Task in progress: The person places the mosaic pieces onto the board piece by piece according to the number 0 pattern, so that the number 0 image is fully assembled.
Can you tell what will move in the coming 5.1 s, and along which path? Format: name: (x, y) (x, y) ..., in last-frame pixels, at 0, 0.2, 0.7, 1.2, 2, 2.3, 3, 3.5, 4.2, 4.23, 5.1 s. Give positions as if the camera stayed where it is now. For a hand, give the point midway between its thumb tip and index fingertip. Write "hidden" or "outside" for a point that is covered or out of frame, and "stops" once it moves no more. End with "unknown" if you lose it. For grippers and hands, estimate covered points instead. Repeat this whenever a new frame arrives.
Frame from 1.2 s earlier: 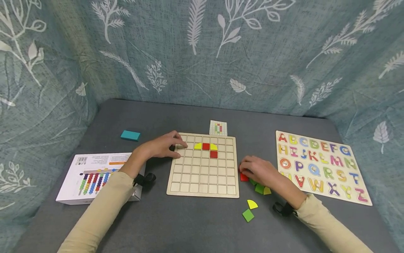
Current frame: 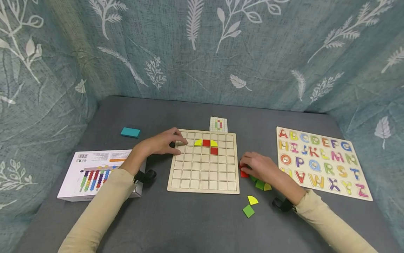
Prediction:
red square tile: hidden hidden (241, 167) (245, 163) (243, 159) (234, 159) (216, 159) stops
right hand: (232, 168) (232, 168) (231, 165) (233, 162) (229, 159) (221, 161) (205, 160) (202, 161) (202, 161) (202, 161) (206, 162)

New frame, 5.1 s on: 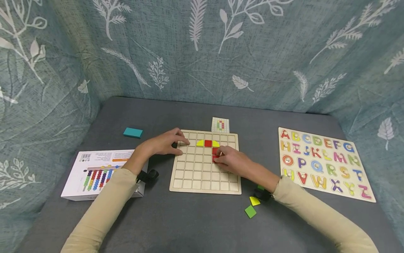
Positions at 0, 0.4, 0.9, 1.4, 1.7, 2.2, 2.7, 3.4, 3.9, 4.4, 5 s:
right hand: (208, 162) (232, 169) (236, 177) (237, 177) (237, 177) (237, 178) (236, 177) (235, 176) (234, 175) (233, 176) (227, 170)

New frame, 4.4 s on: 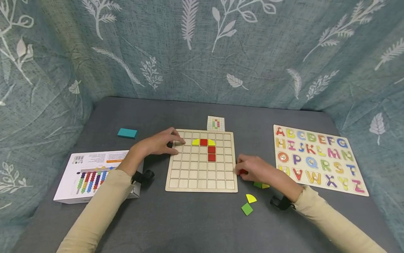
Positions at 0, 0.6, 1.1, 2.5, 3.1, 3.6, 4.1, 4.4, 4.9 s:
red square tile: (243, 171) (237, 168) (217, 164) (211, 165) stops
right hand: (229, 175) (223, 169) (204, 166) (226, 173) (239, 191) (239, 198) (239, 200) (238, 200) (242, 203)

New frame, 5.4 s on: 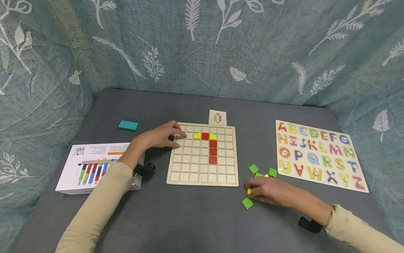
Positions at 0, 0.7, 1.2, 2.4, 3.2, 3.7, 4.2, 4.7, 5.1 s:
yellow quarter-circle tile: (249, 191) (249, 191) (249, 190) (212, 167) stops
right hand: (241, 197) (241, 197) (240, 197) (201, 169) (206, 170) (212, 168) (253, 172) (257, 174) (258, 172)

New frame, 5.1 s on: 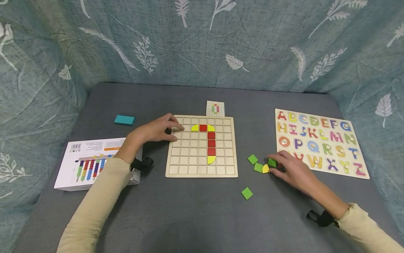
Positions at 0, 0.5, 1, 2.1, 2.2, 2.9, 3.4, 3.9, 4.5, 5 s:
green square tile: (272, 162) (271, 163) (272, 164) (212, 161) (207, 160) (202, 158) stops
right hand: (257, 163) (257, 163) (257, 164) (201, 162) (196, 162) (190, 160) (191, 162) (192, 163) (229, 164) (247, 168)

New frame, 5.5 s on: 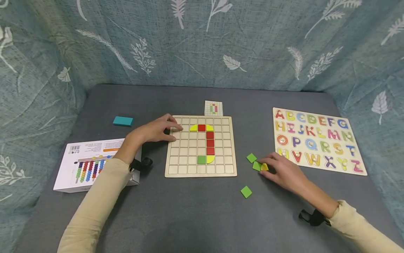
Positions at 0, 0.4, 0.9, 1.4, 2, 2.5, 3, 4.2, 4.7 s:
yellow quarter-circle tile: (264, 167) (265, 167) (265, 166) (266, 166) (266, 166) (267, 165) (213, 158) (193, 159) (193, 159)
right hand: (249, 166) (249, 166) (252, 166) (252, 165) (252, 166) (253, 164) (203, 158) (183, 162) (205, 163)

